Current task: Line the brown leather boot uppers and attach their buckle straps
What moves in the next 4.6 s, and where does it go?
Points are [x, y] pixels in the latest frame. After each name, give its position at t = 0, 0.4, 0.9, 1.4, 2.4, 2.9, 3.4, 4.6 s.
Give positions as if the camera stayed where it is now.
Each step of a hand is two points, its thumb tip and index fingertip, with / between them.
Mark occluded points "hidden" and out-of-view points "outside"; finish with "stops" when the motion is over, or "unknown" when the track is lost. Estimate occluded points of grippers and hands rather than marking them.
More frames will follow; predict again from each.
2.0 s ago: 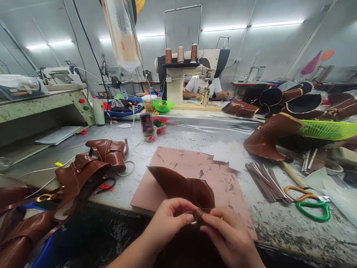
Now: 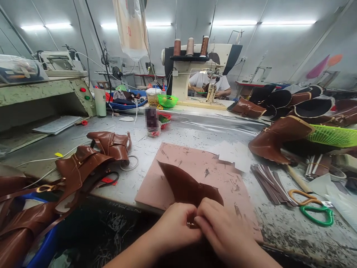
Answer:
brown leather boot upper: [190, 199] [191, 198] [191, 197] [192, 197] [189, 196] [189, 209] [191, 205] [178, 174]
left hand: [202, 233]/[199, 230] [202, 234]/[201, 224] [200, 231]/[193, 218] [202, 234]/[195, 220] [200, 235]/[195, 219] [203, 217]/[200, 214] [192, 205]/[195, 213] unknown
right hand: [201, 213]/[203, 224] [204, 215]/[206, 222] [200, 212]/[199, 216] [203, 209]/[201, 217] [201, 210]/[200, 223] [208, 224]/[203, 226] [211, 224]/[206, 219] [206, 179]/[199, 162]

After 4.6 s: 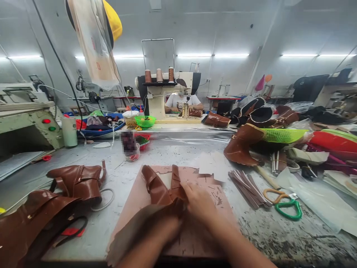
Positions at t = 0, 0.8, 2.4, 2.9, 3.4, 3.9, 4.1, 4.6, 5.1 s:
white stiffener insert: hidden hidden hidden hidden [202, 165] [201, 165] [207, 173] [220, 170] [205, 170]
right hand: [190, 202]/[180, 184] [218, 164]/[220, 168] [208, 165]/[207, 165] [211, 160]/[212, 157] [211, 157]/[212, 156] [203, 157]/[203, 156] [218, 173]/[211, 171] [224, 190]/[218, 189] [216, 187]/[215, 188]

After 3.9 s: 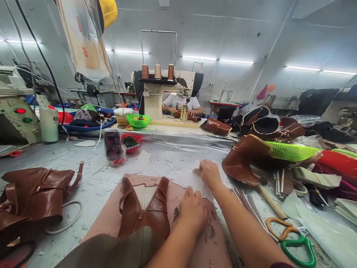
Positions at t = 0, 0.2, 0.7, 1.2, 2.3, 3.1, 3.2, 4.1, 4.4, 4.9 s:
brown leather boot upper: [137, 227] [137, 227] [137, 227] [137, 227] [137, 227] [127, 241] [124, 244] [109, 250] [112, 252] [112, 252]
white stiffener insert: [195, 179] [200, 191] [216, 190] [199, 188] outside [168, 262] [142, 251] [242, 262] outside outside
left hand: [204, 207]/[198, 196] [202, 205]/[195, 192] [199, 204]/[195, 193] [190, 198]/[186, 183] outside outside/[166, 259] outside/[164, 266] outside outside outside
right hand: [198, 171]/[198, 169] [214, 194]/[206, 190] [220, 221]/[212, 218] [211, 214]/[209, 217] outside outside [149, 266]/[143, 259] outside/[218, 254] outside outside

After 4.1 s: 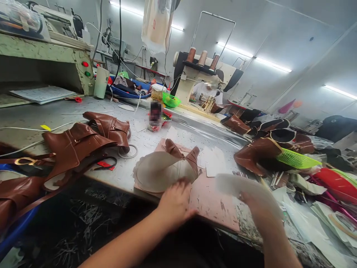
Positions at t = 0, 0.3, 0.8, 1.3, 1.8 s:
white stiffener insert: [245, 192] [197, 211] [195, 228] [210, 216] [179, 179]
left hand: [202, 214]/[193, 187] [201, 210]/[204, 198] [200, 209]/[196, 206] [200, 216]/[201, 202] [192, 217]/[188, 191]
right hand: [234, 195]/[232, 186] [220, 210]/[211, 199] [199, 220]/[189, 202] [215, 210]/[206, 195] [187, 180]/[180, 172]

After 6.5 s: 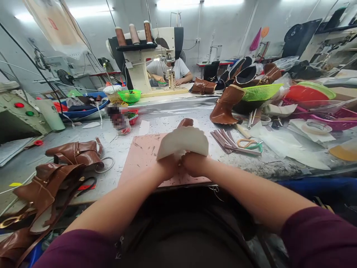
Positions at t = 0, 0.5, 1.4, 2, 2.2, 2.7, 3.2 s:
brown leather boot upper: [183, 141] [147, 148] [163, 165] [163, 167] [165, 164] [167, 163] [171, 160]
right hand: [175, 164]/[178, 163] [171, 162]/[169, 149] [179, 162]/[177, 163] [178, 165]/[178, 161] [178, 159]/[176, 155] [177, 162]/[173, 163] [217, 141]/[217, 143]

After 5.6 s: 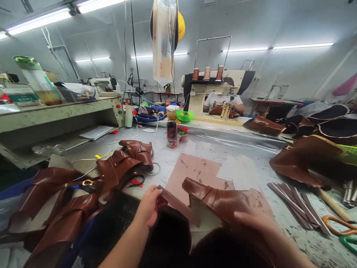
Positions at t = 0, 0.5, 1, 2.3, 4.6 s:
brown leather boot upper: [226, 208] [218, 220] [219, 218] [226, 215] [289, 188]
brown leather strip: [177, 205] [202, 229] [205, 226] [221, 230] hidden
left hand: [164, 190]/[160, 189] [187, 201]/[189, 199] [191, 192]/[192, 198] [219, 212]/[215, 204] outside

